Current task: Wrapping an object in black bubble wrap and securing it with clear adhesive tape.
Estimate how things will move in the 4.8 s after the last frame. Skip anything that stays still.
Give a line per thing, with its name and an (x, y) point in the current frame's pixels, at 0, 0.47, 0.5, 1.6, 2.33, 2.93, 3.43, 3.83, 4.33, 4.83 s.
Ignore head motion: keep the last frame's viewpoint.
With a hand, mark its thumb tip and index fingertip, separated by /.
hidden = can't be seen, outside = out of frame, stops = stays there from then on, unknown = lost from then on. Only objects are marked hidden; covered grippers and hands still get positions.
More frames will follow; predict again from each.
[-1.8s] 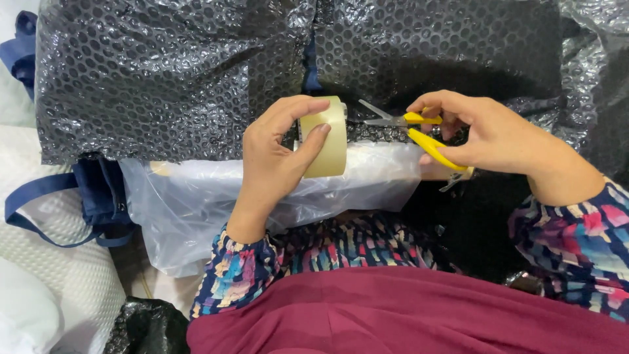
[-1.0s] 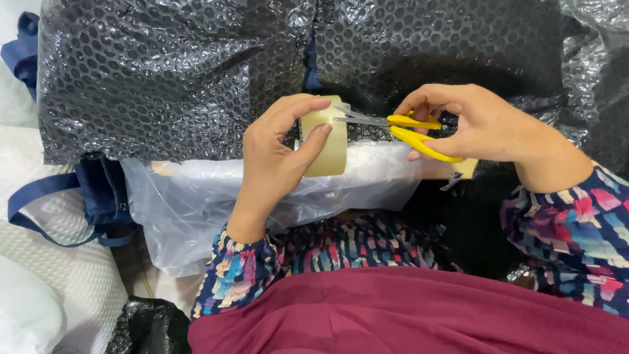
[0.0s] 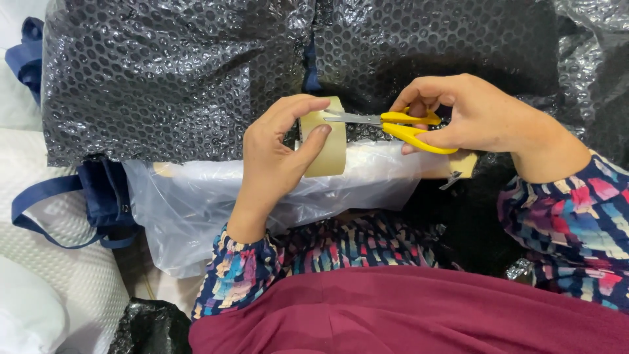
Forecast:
roll of clear adhesive tape: (323, 137) (323, 138) (323, 138) (326, 138) (325, 139) (325, 135) outside outside outside outside
yellow-handled scissors: (387, 123) (388, 121) (388, 121) (376, 120) (368, 119) (418, 96) outside outside outside outside
left hand: (325, 133)/(326, 105) (325, 134)/(326, 107) (325, 134)/(326, 107) (328, 137)/(330, 108) (328, 138)/(326, 101) (333, 128)/(317, 65) outside unknown
right hand: (420, 144)/(398, 119) (417, 139)/(399, 119) (417, 140)/(399, 119) (404, 142)/(385, 117) (398, 134)/(380, 118) (433, 129)/(424, 89) outside outside outside outside

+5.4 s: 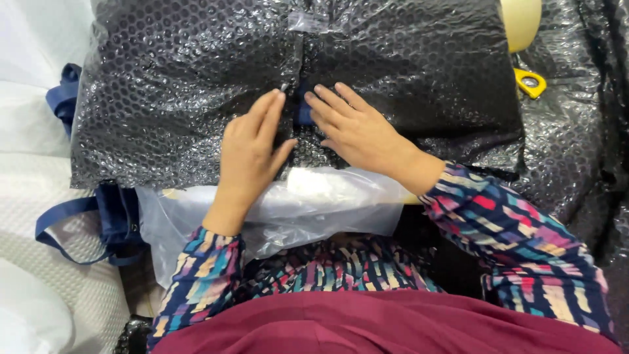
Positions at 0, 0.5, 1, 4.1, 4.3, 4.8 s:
black bubble-wrapped package: (299, 69) (299, 69) (299, 69) (299, 69) (307, 53) (305, 56)
left hand: (294, 138)/(283, 93) (283, 138)/(295, 98) (282, 133)/(288, 89) (294, 27)/outside (302, 29)/outside (305, 34)/outside
right hand: (325, 135)/(309, 105) (326, 128)/(313, 107) (321, 43)/(306, 4) outside (339, 118)/(343, 106) (336, 121)/(331, 117)

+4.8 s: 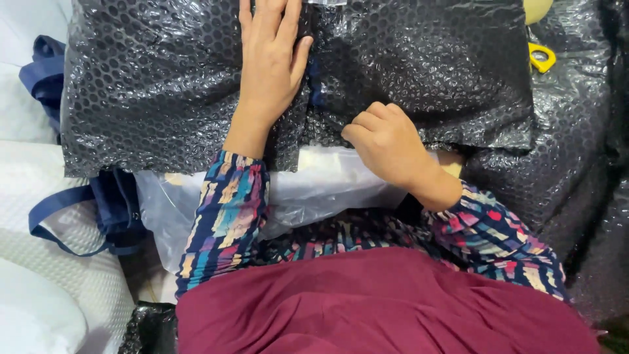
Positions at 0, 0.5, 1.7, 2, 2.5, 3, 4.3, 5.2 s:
black bubble-wrapped package: (307, 54) (311, 58) (315, 62) (313, 66) (311, 68) (304, 67) (313, 65) (329, 69)
small piece of clear tape: hidden hidden hidden hidden (301, 103) (340, 117) (350, 127) (200, 103)
left hand: (310, 37)/outside (314, 39)/outside (326, 51)/outside (316, 75)/(306, 15) (293, 148)/(299, 106) (314, 144)/(336, 116) (336, 153)/(347, 127) (214, 139)/(191, 104)
right hand: (351, 138)/(344, 134) (357, 124)/(356, 123) (344, 143)/(339, 132) (344, 145)/(339, 134) (333, 146)/(330, 133) (336, 142)/(333, 138) (511, 33)/outside (278, 134)/(262, 114)

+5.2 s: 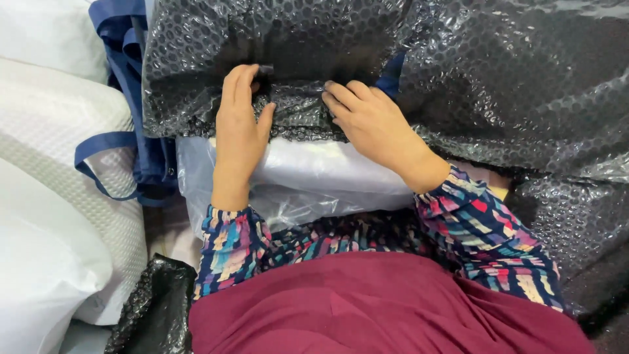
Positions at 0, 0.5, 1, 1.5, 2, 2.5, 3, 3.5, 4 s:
black bubble-wrapped package: (398, 54) (408, 59) (395, 54) (400, 56) (392, 61) (394, 60) (386, 62) (390, 58) (403, 59)
small piece of clear tape: (264, 69) (309, 85) hidden hidden hidden hidden hidden hidden hidden
left hand: (270, 109)/(257, 68) (302, 112)/(303, 82) (349, 137)/(358, 105) (355, 135)/(362, 121) (346, 141)/(364, 109) (344, 122)/(361, 98) (334, 145)/(357, 120) (369, 106)/(372, 77) (349, 121)/(366, 97)
right hand: (336, 116)/(324, 92) (327, 133)/(326, 102) (408, 137)/(411, 125) (403, 133)/(404, 139) (395, 141)/(398, 121) (408, 115)/(403, 110) (391, 127)/(395, 121) (388, 103)/(405, 82) (415, 104)/(412, 86)

